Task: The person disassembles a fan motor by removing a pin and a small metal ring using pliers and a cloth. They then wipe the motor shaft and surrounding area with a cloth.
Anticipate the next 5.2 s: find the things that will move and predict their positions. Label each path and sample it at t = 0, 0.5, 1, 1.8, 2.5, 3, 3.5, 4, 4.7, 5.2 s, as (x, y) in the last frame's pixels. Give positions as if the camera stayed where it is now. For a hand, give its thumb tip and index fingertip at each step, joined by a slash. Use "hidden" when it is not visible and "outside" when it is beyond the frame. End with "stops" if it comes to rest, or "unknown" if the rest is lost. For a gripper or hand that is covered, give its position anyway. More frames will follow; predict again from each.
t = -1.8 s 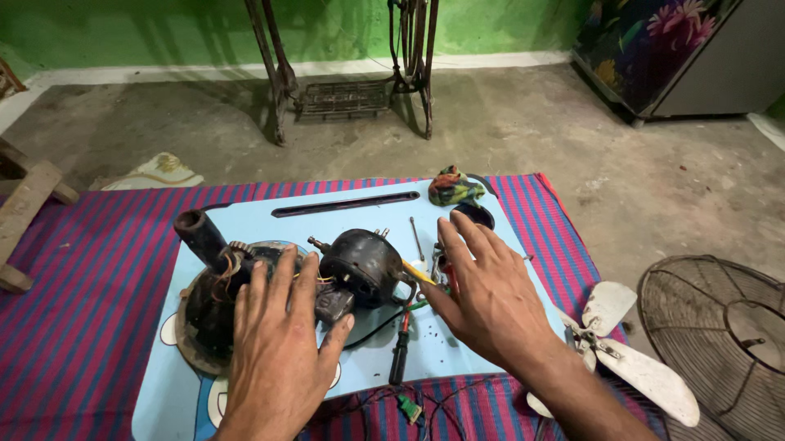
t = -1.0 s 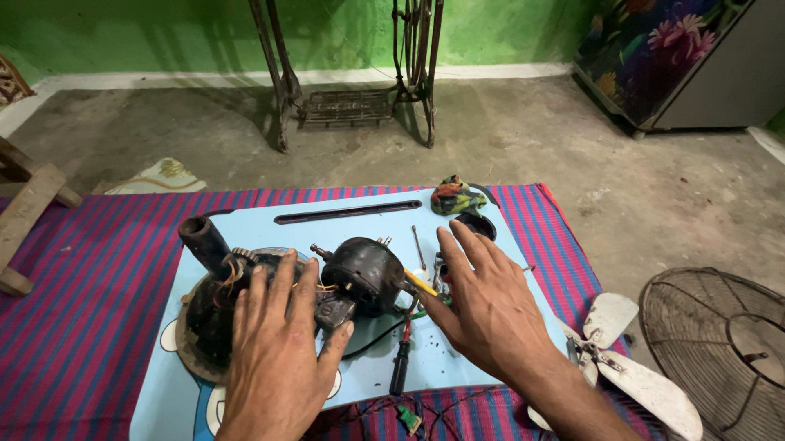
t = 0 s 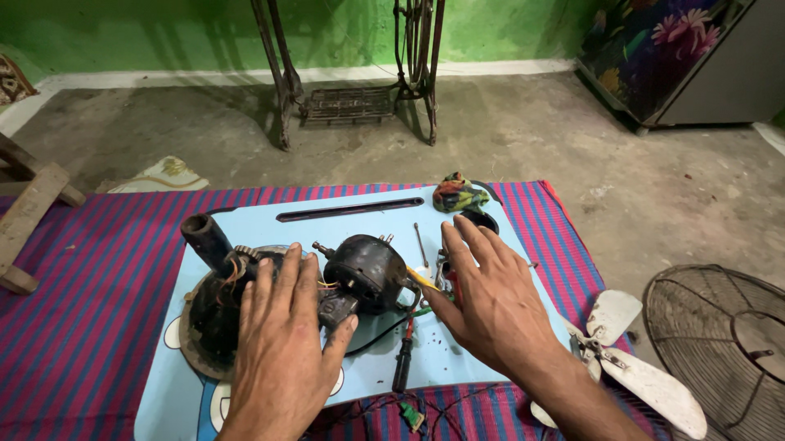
left hand: (352, 319)/(306, 251) (352, 318)/(307, 250) (352, 315)/(311, 246) (363, 320)/(323, 241) (364, 317)/(334, 242) (362, 315)/(337, 245) (357, 314)/(336, 248) (382, 312)/(320, 273) (389, 308)/(327, 249) (383, 309)/(328, 253)
right hand: (429, 295)/(454, 225) (429, 292)/(455, 223) (431, 290)/(455, 219) (417, 302)/(440, 229) (391, 315)/(407, 237) (384, 320)/(397, 238) (382, 322)/(399, 247) (380, 323)/(399, 248) (386, 334)/(401, 259) (397, 334)/(411, 262)

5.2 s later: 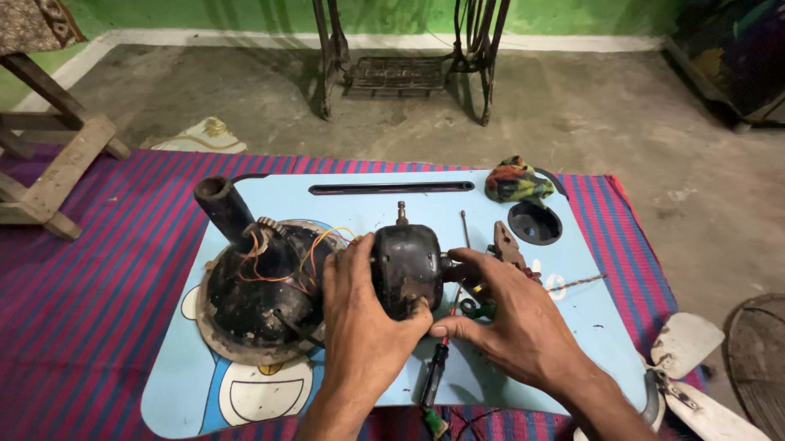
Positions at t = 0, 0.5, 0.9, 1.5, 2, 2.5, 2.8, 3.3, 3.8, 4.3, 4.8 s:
left hand: (422, 303)/(368, 235) (420, 312)/(360, 254) (420, 312)/(367, 256) (419, 314)/(368, 257) (419, 311)/(364, 255) (418, 316)/(365, 253) (425, 318)/(356, 254) (425, 316)/(339, 256) (430, 334)/(357, 247) (429, 338)/(362, 240) (417, 336)/(355, 239)
right hand: (435, 333)/(457, 255) (451, 272)/(452, 254) (452, 268)/(457, 258) (450, 266)/(453, 260) (437, 279)/(452, 221) (425, 302)/(434, 219) (418, 306)/(432, 219) (420, 310)/(431, 220) (419, 312)/(427, 225) (423, 295)/(424, 218) (419, 298)/(426, 222)

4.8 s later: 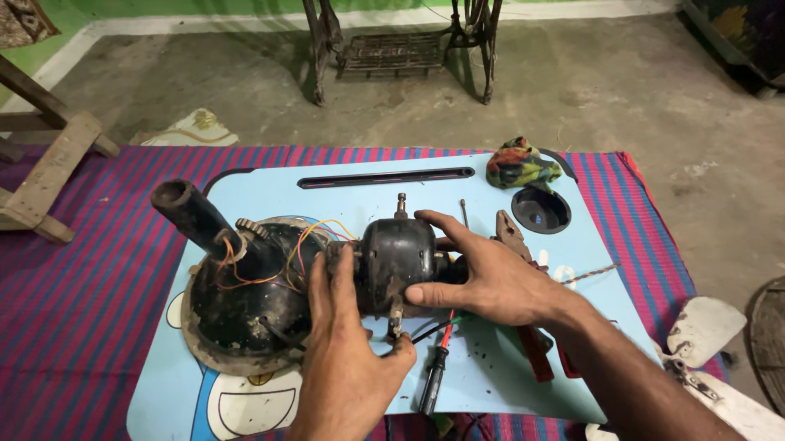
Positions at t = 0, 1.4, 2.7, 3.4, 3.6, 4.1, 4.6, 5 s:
black fan motor: (399, 263) (398, 270) (399, 252) (406, 264) (413, 269) (415, 271) (415, 268) (415, 264)
left hand: (407, 338)/(339, 236) (389, 325)/(350, 218) (421, 297)/(363, 204) (416, 268)/(362, 220) (408, 265)/(361, 227) (439, 272)/(371, 221) (438, 263)/(381, 213) (439, 260)/(378, 210)
right hand: (407, 299)/(417, 214) (440, 326)/(433, 216) (443, 322)/(446, 221) (450, 325)/(448, 216) (437, 334)/(440, 203) (438, 342)/(449, 208) (431, 330)/(443, 213) (435, 321)/(441, 202)

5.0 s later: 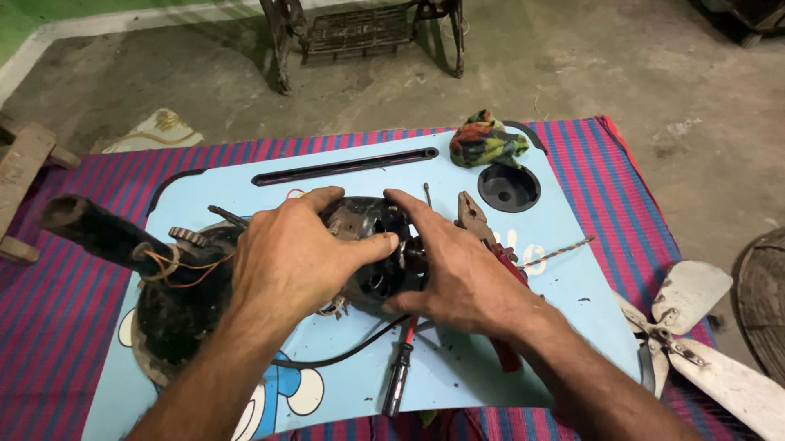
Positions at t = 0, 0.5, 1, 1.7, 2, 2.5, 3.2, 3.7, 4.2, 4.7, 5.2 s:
black fan motor: (369, 255) (371, 256) (372, 249) (371, 248) (370, 250) (372, 247) (371, 258) (380, 267) (380, 269) (356, 258) (356, 258)
long thin metal pin: (428, 197) (428, 197) (428, 197) (428, 197) (427, 211) (421, 214) (435, 166) (442, 180) (435, 189) (421, 197) (399, 193)
left hand: (390, 249)/(330, 201) (395, 268)/(335, 212) (402, 302)/(336, 193) (393, 299)/(340, 195) (395, 298)/(336, 190) (400, 297)/(333, 188) (402, 303)/(324, 204) (407, 323)/(344, 220) (415, 330)/(344, 222) (389, 235)/(352, 188) (406, 186)/(395, 173)
right hand: (394, 311)/(392, 188) (398, 310)/(396, 196) (405, 304)/(390, 184) (455, 199)/(435, 169) (432, 215)/(431, 193) (431, 221)/(433, 204) (443, 176)/(450, 151) (447, 185)/(451, 166) (444, 196)/(445, 179) (430, 204)/(427, 186) (432, 212)/(421, 197)

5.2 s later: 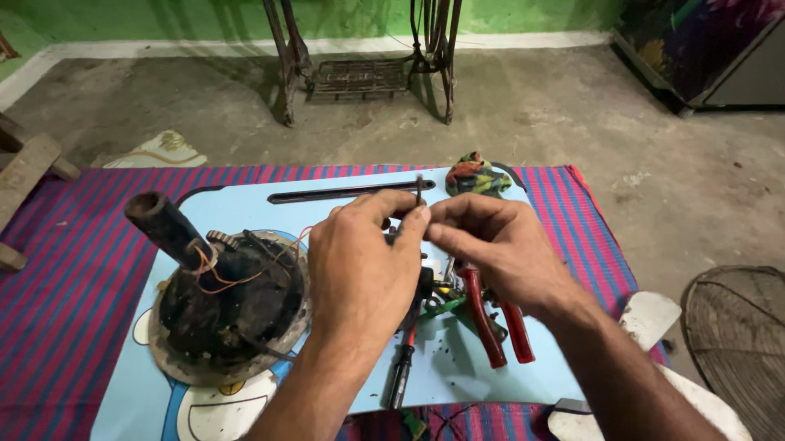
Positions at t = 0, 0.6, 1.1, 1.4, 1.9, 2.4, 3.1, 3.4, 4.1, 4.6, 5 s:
long thin metal pin: (420, 212) (399, 206) (426, 208) (452, 242) (457, 246) hidden hidden hidden (425, 212) (416, 222) (421, 233)
multicolored cloth rag: (476, 176) (470, 174) (485, 175) (462, 207) (460, 213) (461, 222) (468, 226) (475, 226) (483, 233) (465, 255) (465, 260)
left hand: (424, 207)/(412, 196) (395, 199)/(408, 191) (426, 219)/(429, 199) (453, 230)/(450, 216) (456, 244)/(452, 231) (450, 242)/(447, 220) (454, 247)/(451, 227) (464, 246)/(462, 229) (440, 230)/(427, 207) (419, 223)/(412, 194) (421, 226)/(415, 197)
right hand: (439, 233)/(428, 221) (478, 190)/(481, 167) (524, 153)/(493, 145) (482, 191)/(467, 175) (476, 200)/(455, 189) (472, 203)/(457, 194) (489, 203)/(460, 202) (492, 203)/(465, 205) (527, 205)/(472, 201) (453, 257)/(466, 226) (492, 219)/(464, 231)

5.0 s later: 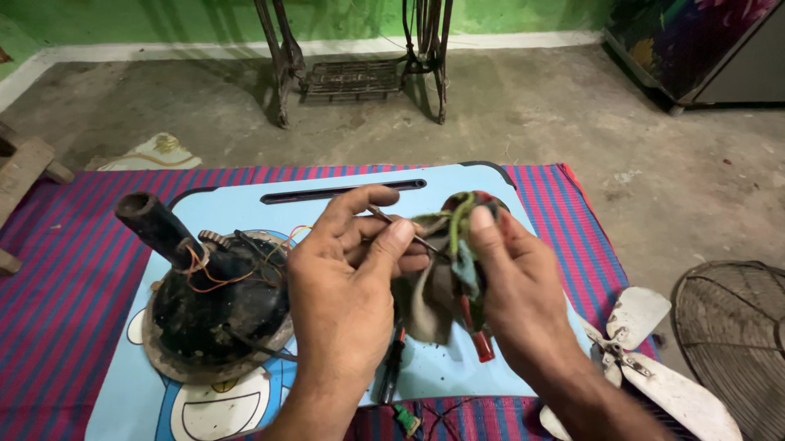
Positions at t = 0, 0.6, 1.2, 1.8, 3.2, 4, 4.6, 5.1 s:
long thin metal pin: (405, 232) (395, 227) (386, 223) (385, 224) (363, 225) (375, 226) (379, 251) (392, 287)
multicolored cloth rag: (449, 257) (449, 264) (450, 263) (450, 264) (477, 152) (458, 195) stops
left hand: (405, 224)/(399, 197) (388, 217)/(377, 182) (375, 215)/(358, 182) (374, 215)/(359, 193) (335, 217)/(310, 207) (344, 217)/(325, 216) (354, 248)/(338, 244) (358, 296)/(352, 293)
right hand: (476, 217)/(449, 230) (451, 254)/(444, 224) (446, 265)/(444, 246) (453, 247)/(443, 249) (486, 149)/(492, 123) (473, 157)/(477, 149) (430, 264)/(424, 253) (448, 280)/(436, 277)

